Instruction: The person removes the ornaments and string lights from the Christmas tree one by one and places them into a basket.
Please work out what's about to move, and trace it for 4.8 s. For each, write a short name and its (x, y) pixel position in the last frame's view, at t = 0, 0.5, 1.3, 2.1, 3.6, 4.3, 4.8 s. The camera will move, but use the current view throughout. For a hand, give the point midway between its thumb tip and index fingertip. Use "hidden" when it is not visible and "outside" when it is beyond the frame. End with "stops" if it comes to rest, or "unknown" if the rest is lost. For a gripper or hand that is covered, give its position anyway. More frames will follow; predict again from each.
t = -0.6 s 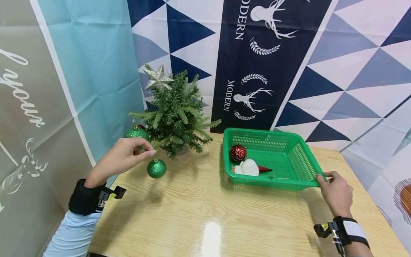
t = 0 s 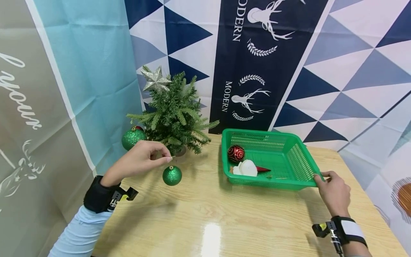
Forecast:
small green glitter bauble: (172, 176) (190, 173) (222, 159) (233, 155) (245, 156) (248, 158) (251, 162)
left hand: (176, 160) (198, 157) (231, 146) (243, 141) (256, 143) (260, 146) (264, 151)

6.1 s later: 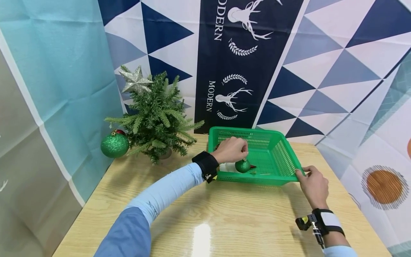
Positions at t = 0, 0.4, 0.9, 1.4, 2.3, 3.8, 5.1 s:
small green glitter bauble: (243, 166) (243, 166) (246, 167) (254, 168) stops
large green glitter bauble: (115, 145) (115, 145) (115, 145) (115, 145) (115, 145) (112, 134) (117, 137)
left hand: (252, 153) (250, 154) (252, 157) (253, 155) (117, 123) (108, 110) (114, 107)

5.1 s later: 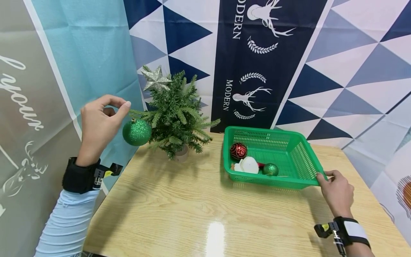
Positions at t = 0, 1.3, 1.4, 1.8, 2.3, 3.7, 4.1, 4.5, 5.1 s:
large green glitter bauble: (137, 132) (174, 142) (175, 142) (183, 146) (195, 146) (217, 143) (221, 148) (225, 148) (232, 152)
left hand: (135, 105) (175, 115) (178, 116) (188, 118) (201, 121) (226, 121) (230, 124) (235, 126) (242, 132)

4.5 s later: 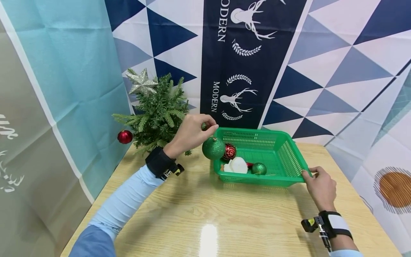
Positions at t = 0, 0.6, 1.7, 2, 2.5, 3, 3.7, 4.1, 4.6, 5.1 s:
large green glitter bauble: (214, 148) (225, 154) (227, 152) (227, 152) (234, 155) (238, 155) (240, 155) (243, 154) (244, 154) (251, 152)
left hand: (223, 127) (230, 132) (235, 134) (236, 134) (239, 136) (241, 136) (246, 136) (249, 135) stops

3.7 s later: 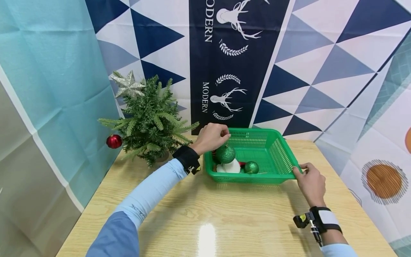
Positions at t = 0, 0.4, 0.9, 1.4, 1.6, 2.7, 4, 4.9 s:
large green glitter bauble: (225, 154) (229, 154) (230, 153) (234, 150) stops
red ribbed bauble: (114, 141) (114, 141) (114, 141) (114, 141) (114, 141) (114, 141) (108, 129) (105, 136)
left hand: (236, 136) (239, 135) (241, 136) (240, 137) (227, 132) (109, 126) (104, 114) (101, 125)

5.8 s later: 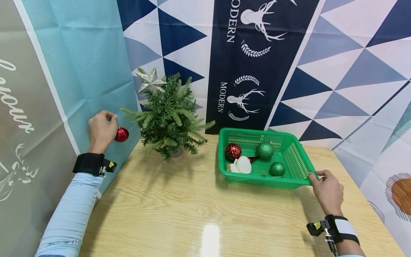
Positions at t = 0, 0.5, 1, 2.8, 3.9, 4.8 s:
red ribbed bauble: (121, 134) (120, 131) (116, 125) (155, 133) (188, 146) (204, 154)
left hand: (121, 116) (117, 109) (112, 100) (154, 105) (193, 123) (210, 134)

